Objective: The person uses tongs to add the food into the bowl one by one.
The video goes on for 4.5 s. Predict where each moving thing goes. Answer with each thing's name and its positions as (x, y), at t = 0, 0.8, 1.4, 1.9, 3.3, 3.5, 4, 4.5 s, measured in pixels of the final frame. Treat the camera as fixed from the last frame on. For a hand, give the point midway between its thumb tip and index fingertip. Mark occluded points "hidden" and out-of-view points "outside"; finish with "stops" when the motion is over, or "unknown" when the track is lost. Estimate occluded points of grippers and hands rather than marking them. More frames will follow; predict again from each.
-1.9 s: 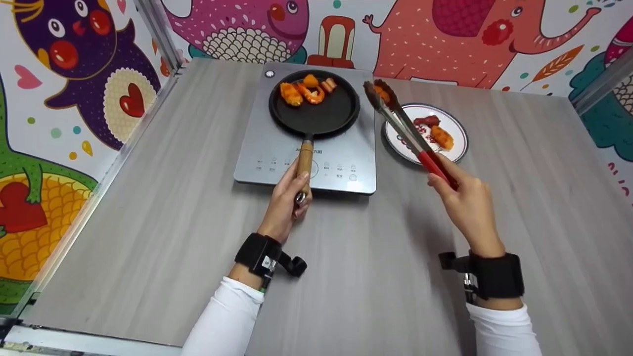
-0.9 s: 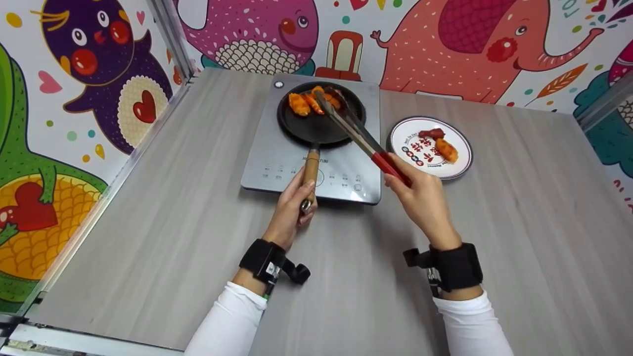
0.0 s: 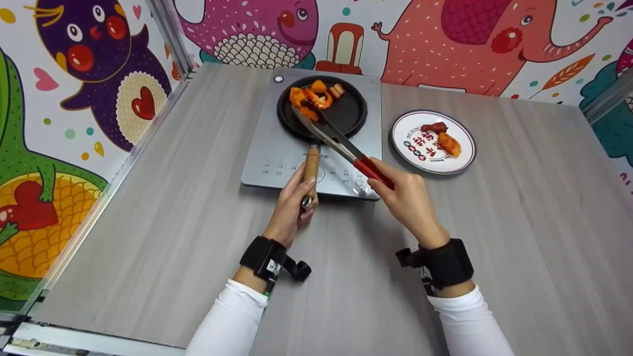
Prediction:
metal tongs with red handles: (344, 147) (341, 148) (341, 148) (342, 148) (363, 145) (366, 145) (391, 151) (412, 158)
right hand: (369, 174) (365, 173) (365, 175) (366, 174) (388, 173) (391, 174) (413, 182) (434, 190)

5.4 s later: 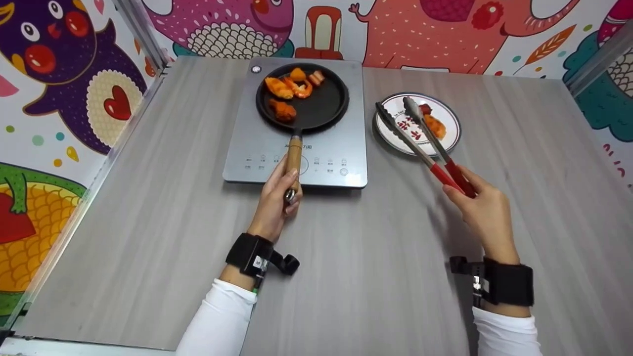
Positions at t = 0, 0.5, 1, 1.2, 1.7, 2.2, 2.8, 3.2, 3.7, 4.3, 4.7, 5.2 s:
metal tongs with red handles: (428, 150) (443, 153) (451, 152) (451, 154) (455, 155) (460, 156) (460, 154) (456, 145) (421, 127) (357, 121) (340, 129) (332, 133)
golden orange chicken wing: (435, 127) (435, 127) (435, 127) (435, 127) (435, 127) (437, 125) (439, 122) (434, 108) (392, 88) (322, 86) (308, 98) (299, 103)
right hand: (450, 180) (465, 182) (474, 184) (475, 184) (476, 185) (476, 185) (476, 185) (472, 179) (439, 165) (383, 155) (364, 160) (358, 161)

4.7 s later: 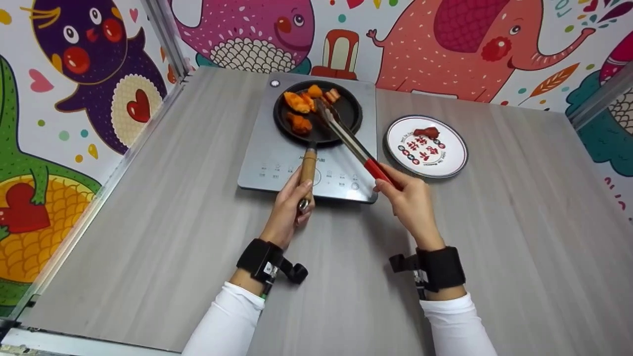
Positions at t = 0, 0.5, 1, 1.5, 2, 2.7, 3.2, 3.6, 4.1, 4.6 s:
metal tongs with red handles: (355, 144) (347, 148) (348, 149) (349, 149) (354, 149) (359, 148) (362, 147) (365, 147) (390, 142) (410, 152)
right hand: (377, 176) (370, 177) (371, 177) (372, 178) (376, 178) (380, 178) (385, 178) (388, 177) (408, 178) (429, 185)

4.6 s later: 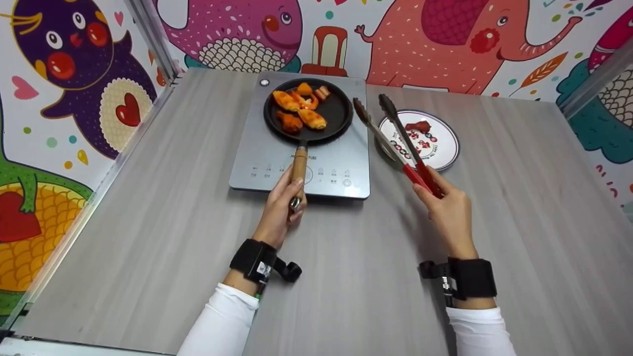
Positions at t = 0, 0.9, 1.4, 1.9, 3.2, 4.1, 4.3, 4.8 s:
metal tongs with red handles: (401, 146) (435, 160) (437, 160) (437, 160) (441, 162) (428, 156) (417, 149) (396, 134)
dark red piece of meat: (418, 127) (418, 127) (418, 127) (418, 127) (426, 130) (409, 120) (397, 114) (373, 100)
right hand: (420, 179) (452, 188) (456, 190) (455, 190) (454, 189) (442, 187) (434, 182) (415, 167)

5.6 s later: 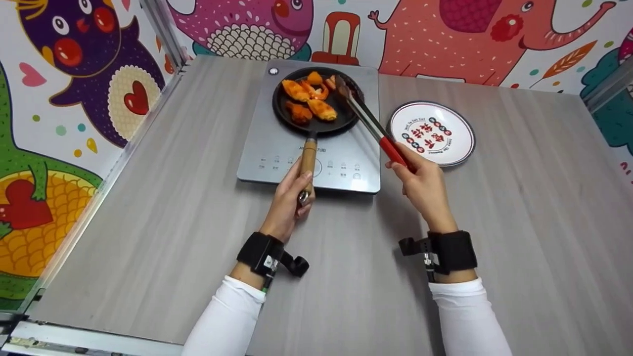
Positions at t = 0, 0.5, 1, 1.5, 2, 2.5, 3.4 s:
metal tongs with red handles: (372, 124) (364, 125) (365, 125) (373, 123) (379, 122) (419, 156) (455, 214)
right hand: (393, 157) (385, 157) (386, 157) (394, 157) (401, 157) (447, 189) (493, 248)

